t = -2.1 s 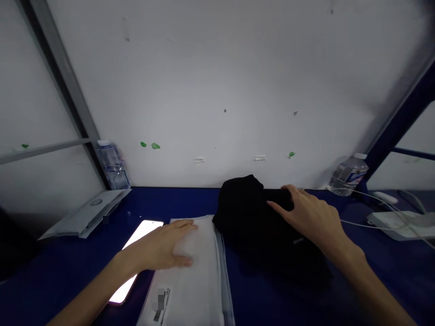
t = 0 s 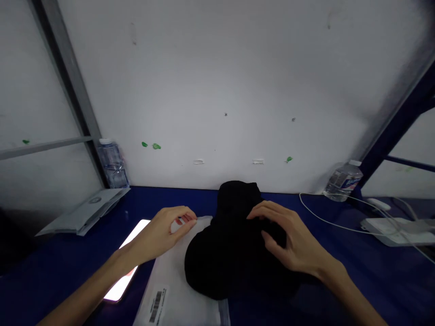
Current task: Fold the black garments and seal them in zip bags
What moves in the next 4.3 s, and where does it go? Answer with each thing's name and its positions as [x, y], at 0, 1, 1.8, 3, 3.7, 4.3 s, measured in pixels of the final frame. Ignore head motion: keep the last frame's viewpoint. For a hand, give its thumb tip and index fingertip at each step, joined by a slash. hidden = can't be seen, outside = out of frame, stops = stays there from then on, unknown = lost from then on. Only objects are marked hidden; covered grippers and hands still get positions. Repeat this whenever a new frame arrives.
black garment: [235, 258] [216, 266] [226, 264] [230, 235] [225, 240] [228, 245]
left hand: [196, 219]/[197, 224] [192, 218]/[195, 211] [201, 223]/[201, 220] [204, 179]/[199, 183] [199, 208]/[200, 206] [195, 212]/[195, 214]
right hand: [265, 231]/[250, 220] [262, 213]/[256, 206] [275, 198]/[271, 197] unknown

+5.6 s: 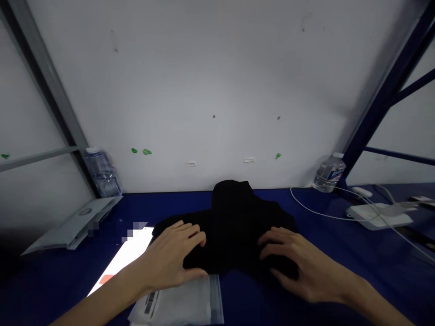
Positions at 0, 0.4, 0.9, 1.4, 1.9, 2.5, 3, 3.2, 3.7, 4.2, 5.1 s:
black garment: [228, 243] [230, 239] [232, 227] [227, 219] [225, 251] [228, 268] [207, 270] [207, 269] [202, 267] [192, 253] [195, 258]
left hand: [205, 274]/[203, 252] [195, 256]/[196, 257] [186, 219]/[190, 217] [180, 206]/[185, 202] [192, 264]/[203, 252] [193, 286]/[189, 267] [155, 258]/[169, 248] [155, 251]/[158, 253] [164, 219]/[161, 221] [155, 214]/[153, 205] [149, 219]/[151, 216]
right hand: [274, 267]/[263, 265] [279, 248]/[269, 253] [284, 213]/[280, 215] [282, 198]/[273, 198] [274, 275]/[258, 268] [287, 281]/[280, 284] [228, 299]/[216, 270] [225, 292]/[218, 271] [238, 278]/[228, 270] [217, 292]/[200, 264] [227, 285]/[234, 285]

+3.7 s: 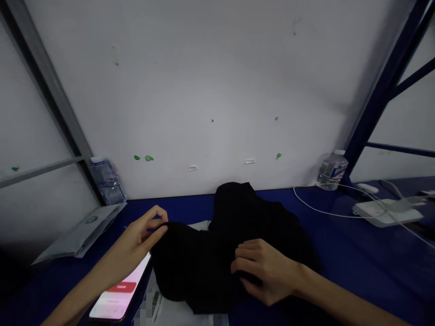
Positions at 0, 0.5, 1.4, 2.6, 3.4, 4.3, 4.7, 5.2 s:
black garment: [207, 270] [197, 256] [200, 262] [212, 269] [219, 258] [230, 260] [229, 262] [237, 265]
left hand: [168, 223]/[165, 225] [159, 219]/[157, 210] [153, 224]/[155, 221] [184, 259]/[181, 236] [186, 236]/[183, 214] [199, 249]/[199, 245] [185, 257]/[178, 261] [207, 261]/[206, 264]
right hand: [244, 281]/[233, 272] [223, 295]/[205, 267] [233, 288]/[240, 288] [240, 251]/[237, 251] [249, 234]/[251, 232] [259, 239]/[263, 238] [269, 243]/[274, 244] [260, 214]/[269, 221]

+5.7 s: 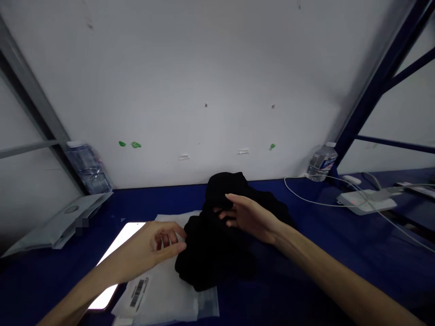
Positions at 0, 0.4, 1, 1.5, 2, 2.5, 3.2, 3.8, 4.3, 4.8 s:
black garment: [212, 249] [199, 248] [198, 253] [204, 256] [201, 260] [201, 263] [203, 261] [205, 251] [206, 251] [207, 258]
left hand: [185, 239]/[183, 242] [176, 229]/[169, 240] [183, 241]/[178, 241] [203, 277]/[186, 249] [189, 290]/[196, 228] [186, 294]/[200, 233] [188, 279]/[200, 250] [195, 260]/[190, 237] [188, 271]/[196, 236] [189, 253]/[183, 253]
right hand: [225, 196]/[222, 206] [219, 222]/[214, 216] [214, 279]/[211, 244] [223, 270]/[217, 226] [223, 242]/[218, 211] [219, 286]/[203, 232] [223, 272]/[214, 245] [216, 284]/[209, 230] [226, 266]/[219, 241] [213, 292]/[204, 239]

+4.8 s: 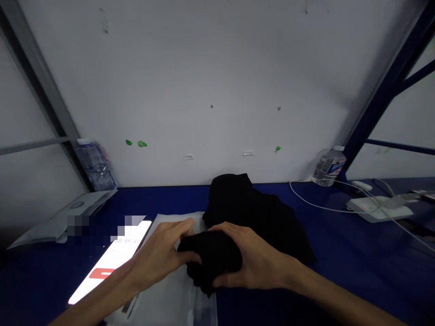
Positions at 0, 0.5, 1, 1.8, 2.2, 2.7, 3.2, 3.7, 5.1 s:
black garment: [211, 256] [205, 254] [207, 257] [229, 227] [230, 225] [236, 220] [233, 214] [232, 216] [223, 231]
translucent zip bag: [167, 292] [167, 292] [167, 292] [167, 292] [167, 292] [167, 292] [167, 292] [167, 292] [164, 270]
left hand: [192, 250]/[186, 250] [194, 276]/[193, 243] [195, 272]/[194, 235] [187, 279]/[197, 266] [185, 281]/[197, 264] [181, 282]/[186, 265] [183, 274]/[196, 265] [181, 278]/[193, 272] [181, 242]/[187, 239]
right hand: [217, 291]/[208, 237] [215, 276]/[210, 240] [220, 275]/[210, 241] [239, 238]/[235, 217] [239, 238]/[235, 219] [241, 227]/[240, 214] [241, 225]/[239, 205] [239, 227]/[238, 206] [235, 237]/[225, 214]

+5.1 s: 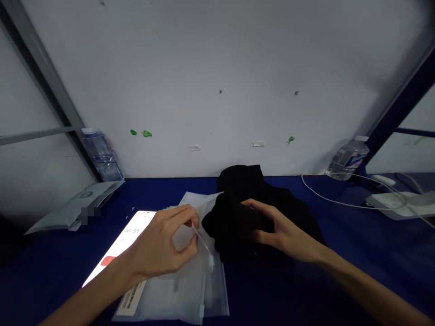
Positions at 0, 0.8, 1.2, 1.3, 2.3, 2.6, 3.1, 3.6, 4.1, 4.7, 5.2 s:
black garment: [235, 226] [234, 240] [244, 229] [245, 228] [235, 241] [232, 242] [231, 237] [232, 238] [232, 239] [225, 234] [225, 237]
translucent zip bag: [175, 270] [174, 272] [177, 269] [177, 270] [177, 270] [174, 269] [169, 272] [170, 270] [171, 267] [166, 269] [163, 273]
left hand: [191, 236]/[197, 233] [196, 249]/[203, 252] [195, 247]/[204, 249] [196, 246]/[204, 249] [203, 241]/[211, 246] [200, 237]/[207, 243] [197, 228]/[202, 232] [193, 226]/[204, 237] [196, 225]/[206, 233] [197, 226]/[204, 235] [194, 226]/[197, 235]
right hand: [248, 233]/[237, 208] [243, 230]/[236, 216] [247, 214]/[241, 209] [250, 212]/[244, 208] [243, 254]/[227, 227] [240, 252]/[223, 238] [250, 250]/[221, 236] [253, 245]/[233, 238] [243, 259]/[226, 230] [242, 235]/[229, 228] [232, 246]/[234, 224]

